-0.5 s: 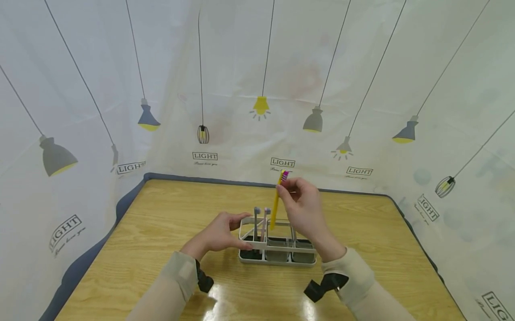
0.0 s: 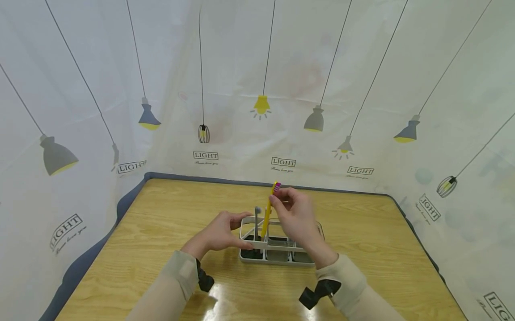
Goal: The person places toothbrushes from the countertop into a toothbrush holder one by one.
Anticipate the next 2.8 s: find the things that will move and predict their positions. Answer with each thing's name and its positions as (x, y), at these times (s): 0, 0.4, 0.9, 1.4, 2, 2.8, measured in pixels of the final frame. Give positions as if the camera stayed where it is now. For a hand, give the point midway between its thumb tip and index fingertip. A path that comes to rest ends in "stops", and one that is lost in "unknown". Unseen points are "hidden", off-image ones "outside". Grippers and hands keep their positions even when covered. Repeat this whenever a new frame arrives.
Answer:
yellow toothbrush with purple bristles: (268, 211) (264, 218) (261, 228) (261, 233) (261, 235) hidden
right hand: (270, 196) (265, 204) (262, 214) (261, 220) (261, 222) unknown

